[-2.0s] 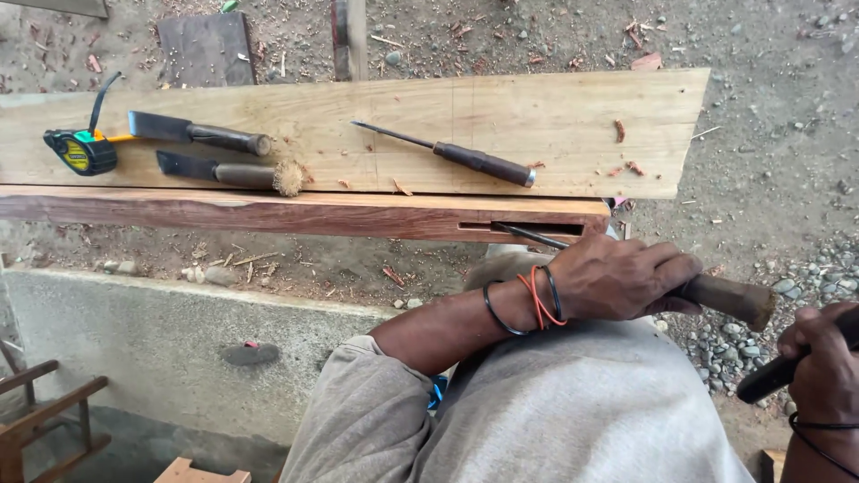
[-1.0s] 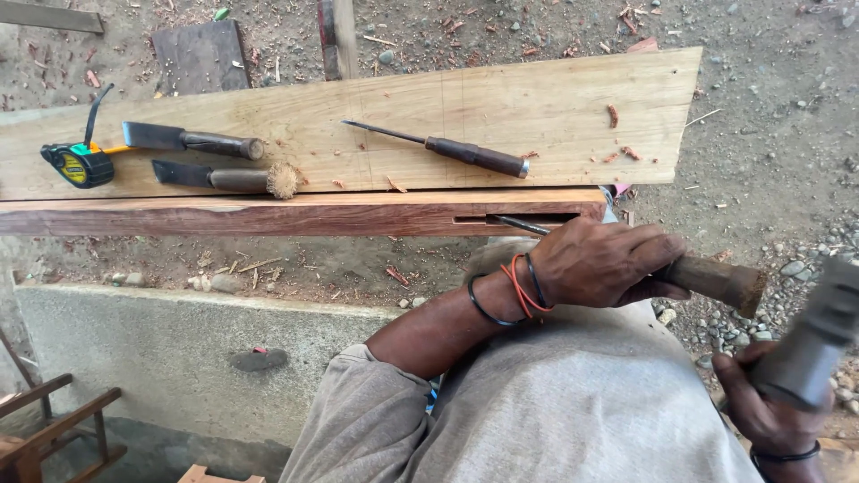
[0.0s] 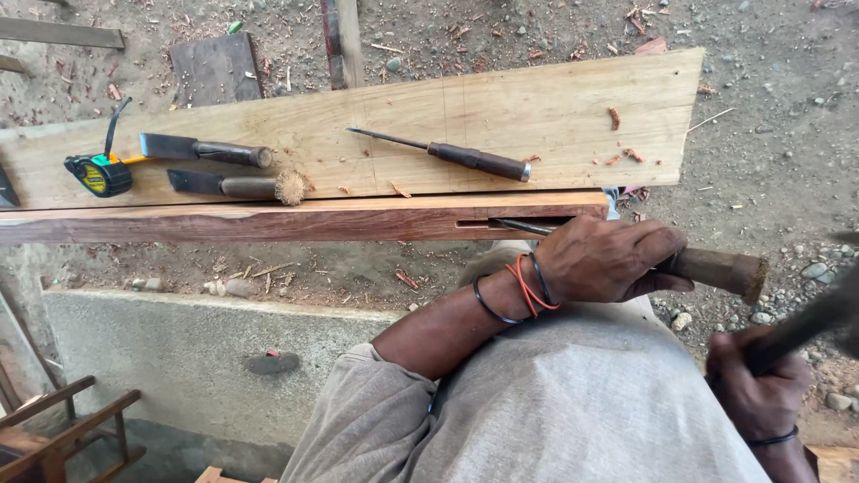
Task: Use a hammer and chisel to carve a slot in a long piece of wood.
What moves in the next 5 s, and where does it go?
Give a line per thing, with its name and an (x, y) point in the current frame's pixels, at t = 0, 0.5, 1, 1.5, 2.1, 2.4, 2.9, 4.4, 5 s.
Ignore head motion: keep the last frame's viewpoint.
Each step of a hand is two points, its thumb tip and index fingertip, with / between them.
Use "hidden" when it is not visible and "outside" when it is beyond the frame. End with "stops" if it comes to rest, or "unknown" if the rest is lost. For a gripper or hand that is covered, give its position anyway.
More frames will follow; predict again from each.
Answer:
narrow chisel with thick wooden handle: (648, 258) (645, 256) (641, 256) (634, 254) (631, 257) (626, 253) (614, 256) (405, 282) (631, 302)
claw hammer with black handle: (799, 333) (764, 323) (744, 321) (753, 326) (806, 349) (760, 327) (790, 331) (753, 288) (754, 272)
left hand: (682, 293)/(674, 244) (675, 293)/(668, 241) (670, 292)/(665, 242) (663, 291)/(656, 243) (657, 291)/(653, 241) (651, 288)/(646, 241) (640, 286)/(632, 243) (412, 329)/(428, 271) (676, 358)/(666, 283)
right hand: (732, 338)/(744, 354) (712, 341)/(719, 351) (686, 337)/(699, 350) (689, 341)/(702, 348) (724, 334)/(734, 342) (684, 328)/(695, 336) (702, 323)/(713, 339) (707, 310)/(717, 319) (709, 295)/(723, 307)

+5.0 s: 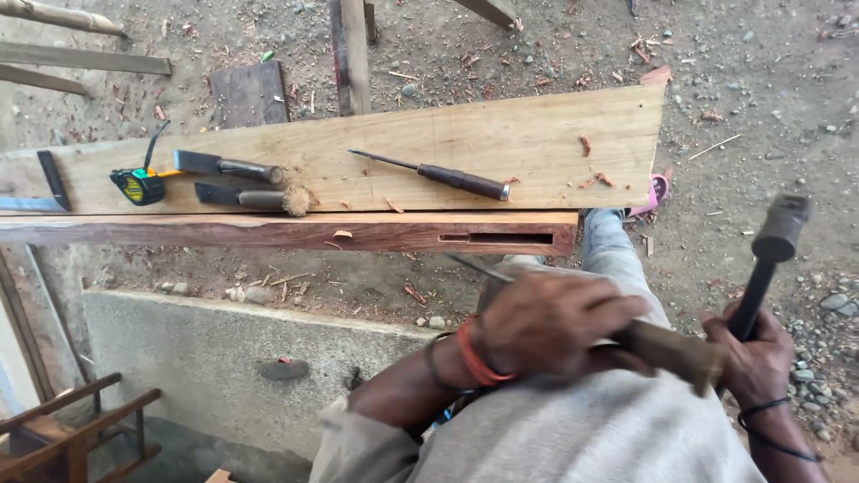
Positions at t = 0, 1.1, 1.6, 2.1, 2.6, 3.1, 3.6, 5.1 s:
narrow chisel with thick wooden handle: (607, 326) (627, 274) (624, 270) (626, 272) (625, 272) stops
claw hammer with black handle: (754, 295) (823, 336) (841, 369) (813, 358) (813, 352) (781, 345) (773, 340) (815, 334)
left hand: (647, 382)/(641, 308) (672, 317)/(654, 264) (668, 308)/(646, 257) (671, 308)/(647, 262) (668, 308)/(642, 263) (666, 304)/(640, 255) (668, 303)/(636, 261) (663, 303)/(630, 262)
right hand: (709, 318)/(724, 330) (762, 351)/(778, 371) (769, 369)/(781, 385) (743, 363)/(759, 376) (747, 361)/(759, 375) (740, 363)/(757, 369) (734, 358)/(749, 367) (736, 348)/(750, 361)

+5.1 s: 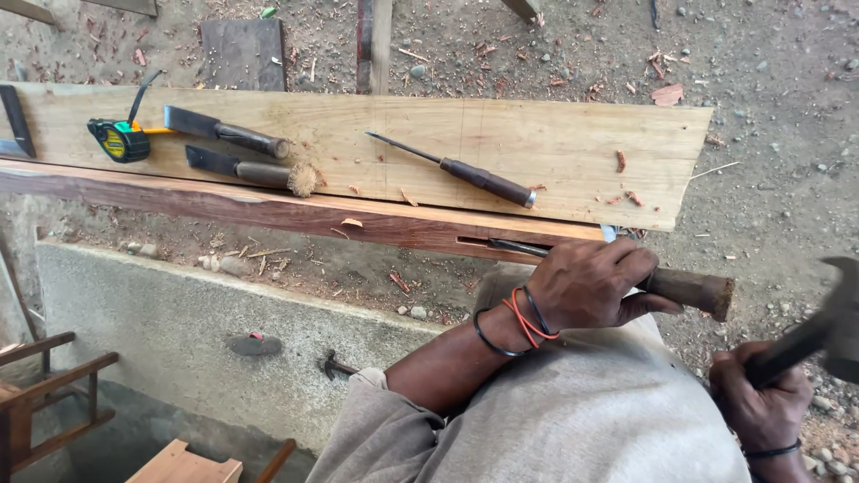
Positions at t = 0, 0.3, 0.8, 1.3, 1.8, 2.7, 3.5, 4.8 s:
narrow chisel with thick wooden handle: (631, 275) (632, 276) (630, 282) (629, 278) (626, 279) (585, 306) (395, 328) (614, 318)
claw hammer with black handle: (795, 349) (766, 345) (810, 366) (810, 376) (795, 368) (719, 348) (718, 334) (770, 365)
left hand: (674, 313)/(643, 268) (674, 318)/(641, 274) (668, 319)/(642, 271) (666, 317)/(634, 269) (661, 318)/(630, 271) (619, 343)/(596, 295) (400, 361)/(438, 319) (650, 369)/(630, 317)
right hand: (718, 355)/(730, 369) (704, 359)/(713, 367) (724, 354)/(731, 371) (743, 358)/(748, 378) (713, 348)/(720, 361) (668, 357)/(677, 368) (667, 350)/(677, 358) (700, 373)/(706, 389)

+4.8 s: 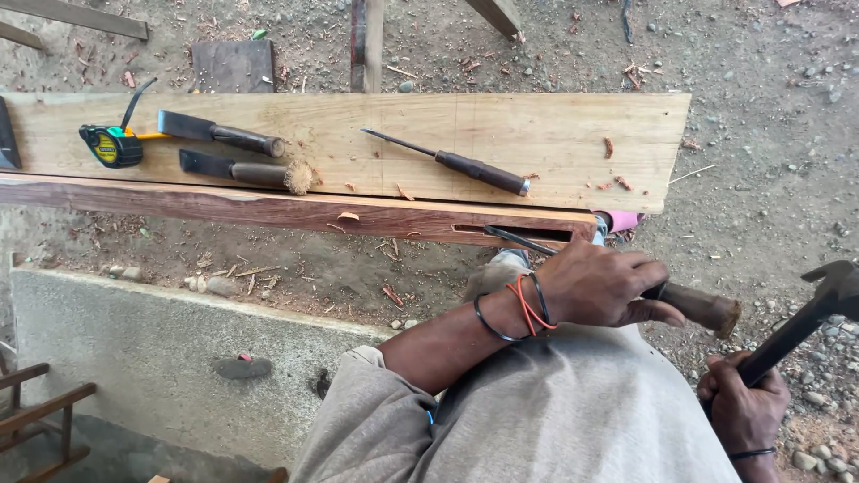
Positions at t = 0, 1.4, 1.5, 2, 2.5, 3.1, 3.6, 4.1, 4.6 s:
narrow chisel with thick wooden handle: (634, 284) (635, 275) (634, 275) (636, 273) (634, 270) (631, 268) (625, 268) (616, 264) (543, 277)
claw hammer with black handle: (782, 342) (732, 367) (748, 372) (732, 366) (724, 349) (714, 353) (793, 354) (790, 350) (771, 333)
left hand: (675, 328)/(648, 284) (668, 317)/(645, 270) (667, 313)/(644, 268) (672, 311)/(649, 269) (668, 307)/(643, 266) (659, 308)/(641, 263) (660, 303)/(636, 262) (647, 300)/(625, 261) (546, 309)/(553, 276)
right hand: (715, 357)/(722, 372) (736, 388)/(719, 378) (725, 389)/(710, 381) (720, 380)/(706, 377) (716, 370)/(699, 369) (714, 371)/(695, 371) (766, 379)/(723, 368) (763, 366)/(723, 365) (761, 361)/(726, 355)

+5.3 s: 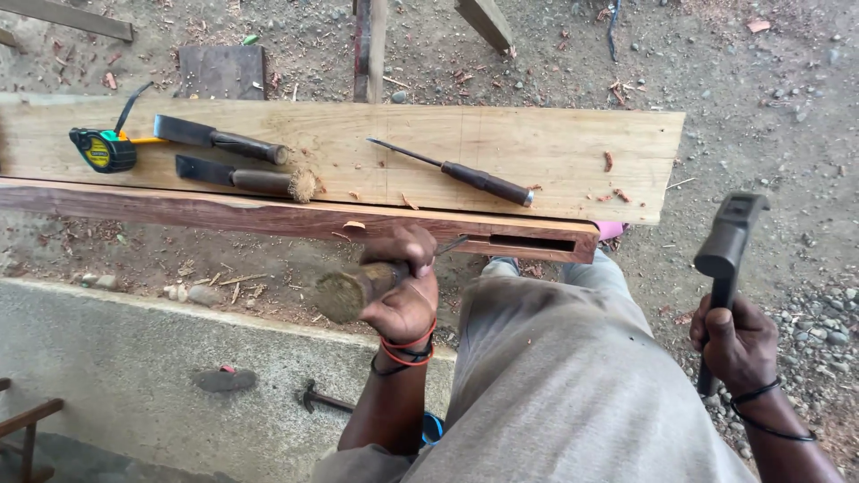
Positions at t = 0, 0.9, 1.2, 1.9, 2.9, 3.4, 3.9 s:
narrow chisel with thick wooden handle: (384, 276) (408, 292) (402, 275) (405, 289) (351, 273) stops
claw hammer with black handle: (722, 295) (741, 132) (719, 131) (658, 122) hidden hidden (287, 289)
left hand: (357, 316)/(414, 247) (403, 316)/(383, 280) (382, 285)/(366, 256) (408, 288)/(406, 266) (334, 271)/(351, 258) (331, 272)/(350, 261) (334, 261)/(351, 254)
right hand: (720, 313)/(703, 317) (758, 156)/(755, 164) (735, 153)/(737, 156) (681, 144)/(698, 144) unknown

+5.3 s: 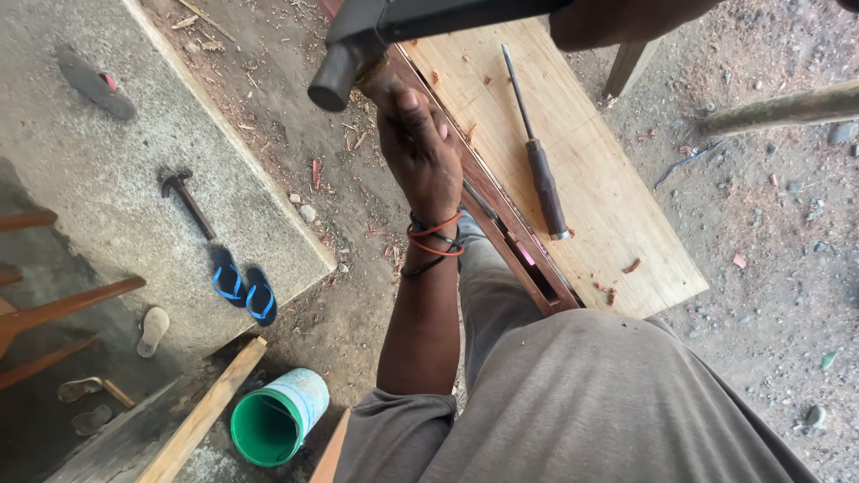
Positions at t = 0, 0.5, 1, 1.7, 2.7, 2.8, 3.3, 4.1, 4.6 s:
narrow chisel with thick wooden handle: (411, 121) (387, 177) (698, 292) (502, 220) (526, 236) (528, 238) (515, 227) (525, 230) (533, 266)
claw hammer with black handle: hidden (721, 114) (706, 321) (706, 309) (726, 303) (727, 303) (732, 312) (719, 345) (728, 374)
left hand: (409, 92)/(424, 107) (350, 172)/(397, 129) (783, 283)/(734, 239) (530, 166)/(513, 195) (564, 190)/(545, 227) (564, 192)/(548, 224) (550, 183)/(532, 201) (573, 211)/(558, 206) (578, 245)/(561, 248)

